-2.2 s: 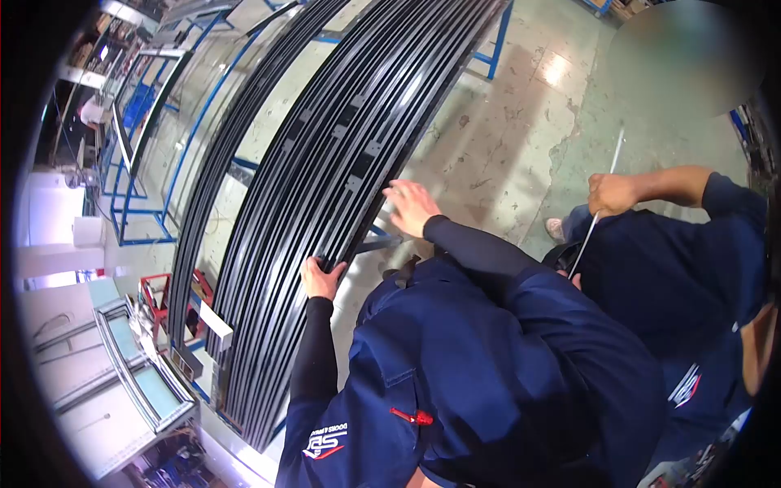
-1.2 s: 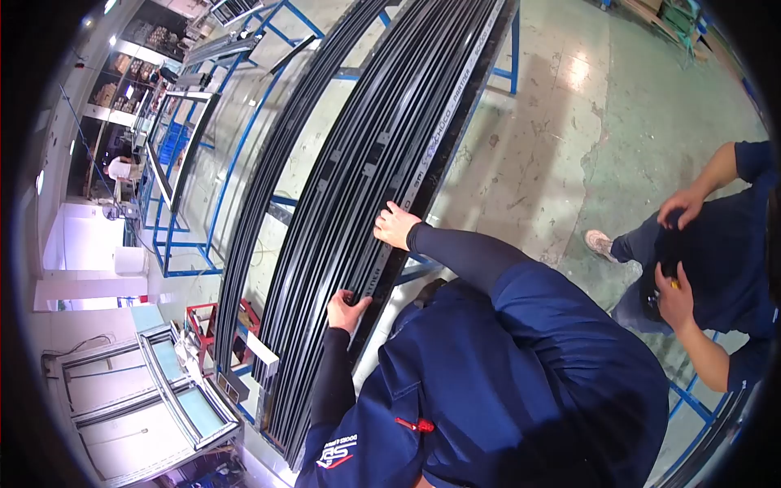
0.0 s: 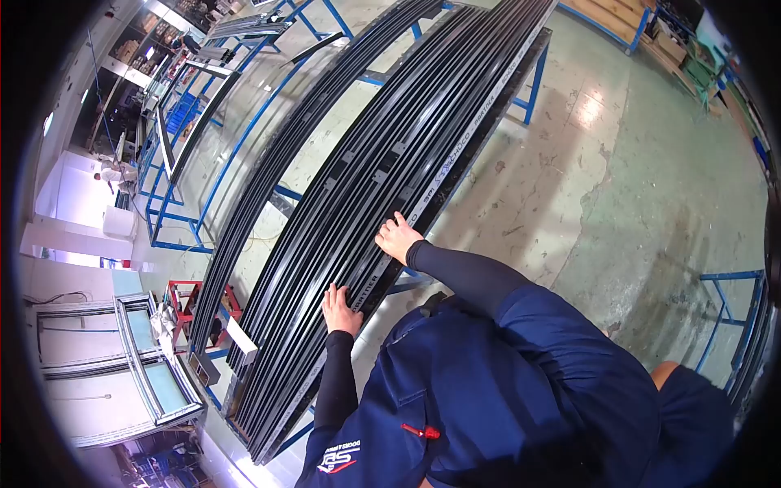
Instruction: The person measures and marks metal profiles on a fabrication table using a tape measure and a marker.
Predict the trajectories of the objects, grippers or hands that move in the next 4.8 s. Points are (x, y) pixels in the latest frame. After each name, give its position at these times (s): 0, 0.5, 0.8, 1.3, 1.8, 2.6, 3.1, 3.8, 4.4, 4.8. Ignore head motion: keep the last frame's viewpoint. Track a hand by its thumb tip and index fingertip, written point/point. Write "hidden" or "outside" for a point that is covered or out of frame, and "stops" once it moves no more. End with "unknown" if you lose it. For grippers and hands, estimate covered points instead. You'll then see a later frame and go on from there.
right hand: (388, 244)/(385, 236) (422, 261)/(410, 245) (516, 295)/(525, 291) (472, 236)/(479, 210) (448, 193)/(449, 167) (444, 208)/(443, 178) (442, 210)/(444, 177) (434, 209)/(444, 179) (440, 207)/(450, 182) (529, 284)/(532, 283)

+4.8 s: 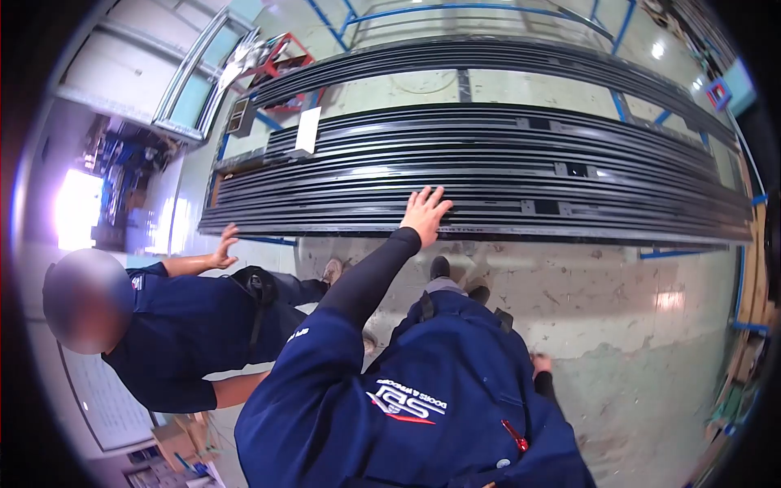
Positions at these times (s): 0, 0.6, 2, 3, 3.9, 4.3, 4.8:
yellow tape measure: hidden hidden hidden hidden (218, 200) (205, 173) (324, 306)
left hand: (433, 226)/(449, 203) (447, 234)/(433, 200) (250, 171)/(255, 171) (237, 159)/(239, 159) (220, 188)/(221, 191) (200, 164)/(214, 164) (339, 289)/(343, 306)
right hand: (531, 351)/(532, 352) (523, 302)/(524, 303) (388, 251)/(393, 256) (403, 318)/(407, 324) (305, 285)/(316, 292) (304, 282)/(315, 284) (310, 305)/(336, 298)

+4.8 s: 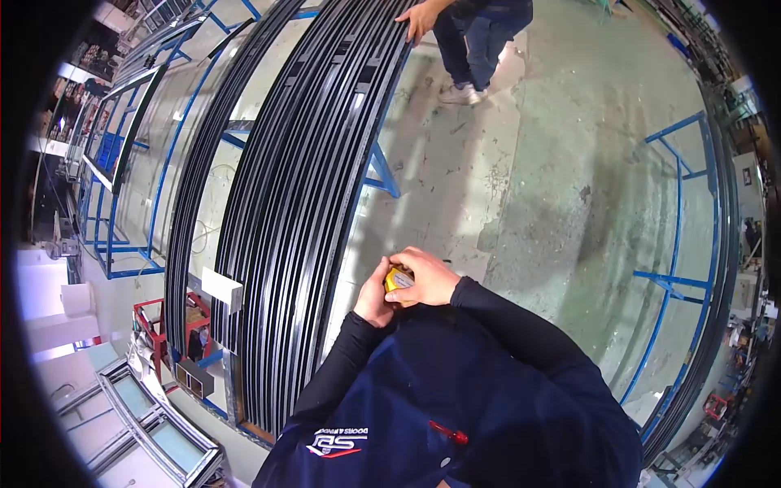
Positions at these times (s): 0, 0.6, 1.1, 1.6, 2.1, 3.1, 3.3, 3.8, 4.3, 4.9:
yellow tape measure: (398, 281) (350, 244) (353, 254) (354, 241) (342, 226) hidden hidden hidden (284, 215) (284, 178)
long black metal profile with white Schüco film: (372, 78) (372, 78) (372, 80) (372, 80) (371, 81) (375, 51) (373, 47) (369, 54) (366, 59) (363, 66)
left hand: (381, 257)/(403, 261) (322, 230)/(346, 231) (325, 247)/(344, 242) (324, 237)/(338, 237) (347, 220)/(334, 223) (323, 212)/(301, 214) (316, 213)/(295, 215) (306, 217)/(284, 217) (299, 206)/(278, 210) (293, 164)/(282, 170)
right hand: (391, 294)/(390, 261) (368, 132)/(359, 114) (380, 103)/(376, 98) (379, 109)/(374, 97) (377, 111)/(372, 101) (367, 62)/(352, 56) (367, 53)/(359, 52) (365, 50)/(354, 54) (355, 69)/(332, 57) (331, 103)/(318, 93)

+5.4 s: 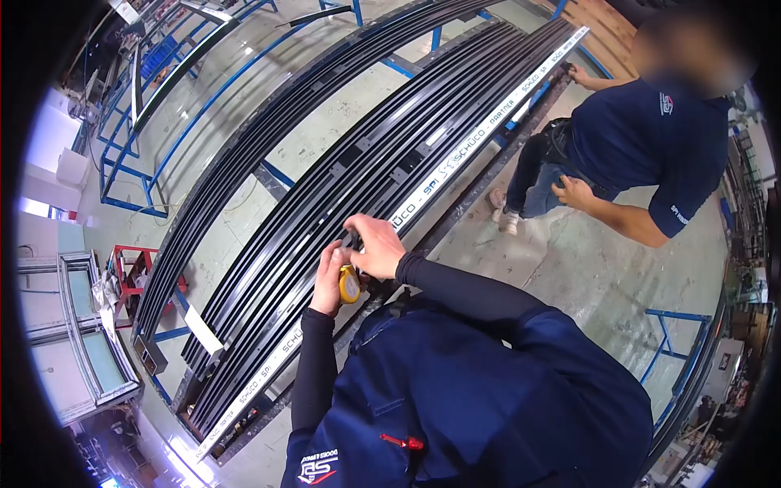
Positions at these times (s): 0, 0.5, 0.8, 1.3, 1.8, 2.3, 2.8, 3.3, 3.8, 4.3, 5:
yellow tape measure: (349, 284) (347, 294) (354, 289) (355, 289) (374, 275) (371, 275) (388, 249) (410, 200) (429, 169) (448, 156) (447, 158)
left hand: (334, 249)/(341, 240) (330, 261)/(340, 250) (349, 261)/(356, 266) (352, 261)/(360, 269) (370, 266)/(367, 275) (374, 267)/(367, 277) (372, 275)/(371, 274) (382, 261)/(370, 257) (386, 255)/(383, 261) (411, 233)/(404, 238) (417, 231)/(412, 237)
right hand: (346, 251)/(350, 234) (342, 270)/(348, 265) (363, 185)/(363, 185) (371, 237)/(376, 224) (468, 88)/(461, 96) (434, 160)/(430, 174) (555, 50)/(549, 51) (542, 59)/(538, 62) (570, 57)/(566, 59) stops

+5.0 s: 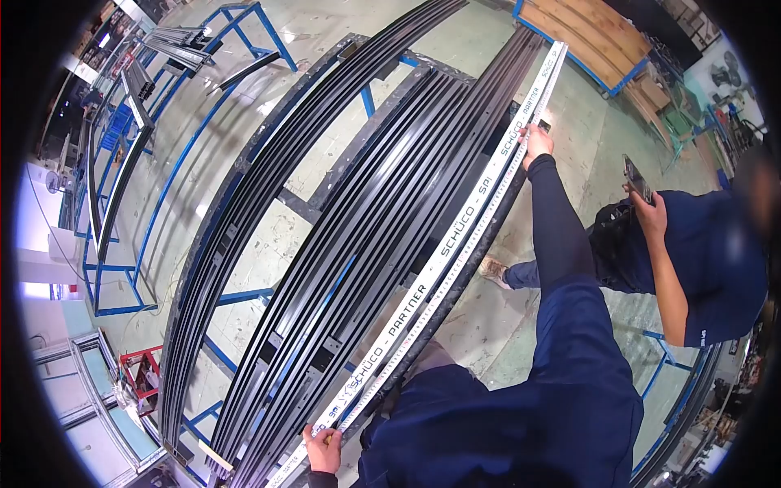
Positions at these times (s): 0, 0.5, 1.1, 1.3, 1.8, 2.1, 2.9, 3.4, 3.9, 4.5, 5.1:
yellow tape measure: (327, 437) (327, 438) (306, 455) (302, 461) (289, 476) stops
red-capped marker: outside outside outside outside outside outside (595, 456) (447, 326) (372, 344) (376, 347) (376, 348)
left hand: (337, 435)/(335, 436) (337, 437)/(334, 437) (316, 451)/(314, 452) (310, 457)/(308, 458) (296, 472)/(294, 475) stops
right hand: (529, 124)/(524, 124) (528, 125)/(522, 126) (510, 202)/(507, 208) (481, 286)/(482, 291) outside outside outside outside (320, 442)/(319, 434) stops

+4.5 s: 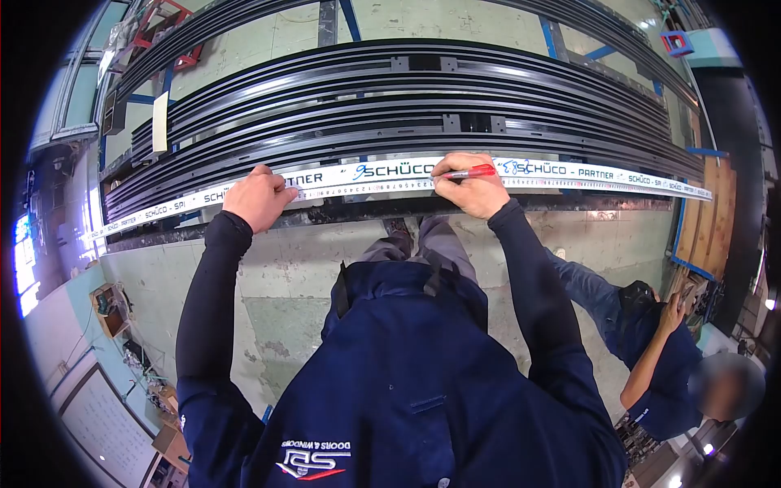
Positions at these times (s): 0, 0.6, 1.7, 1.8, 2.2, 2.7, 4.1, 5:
red-capped marker: (467, 173) (465, 174) hidden hidden (465, 175) (471, 173) (576, 195) (479, 168)
left hand: (294, 193)/(279, 193) (294, 192)/(278, 193) (294, 191)/(279, 193) (295, 191)/(279, 193) (295, 190)/(279, 193) (294, 191)/(279, 194) (286, 211)/(271, 205) (286, 208)/(271, 200)

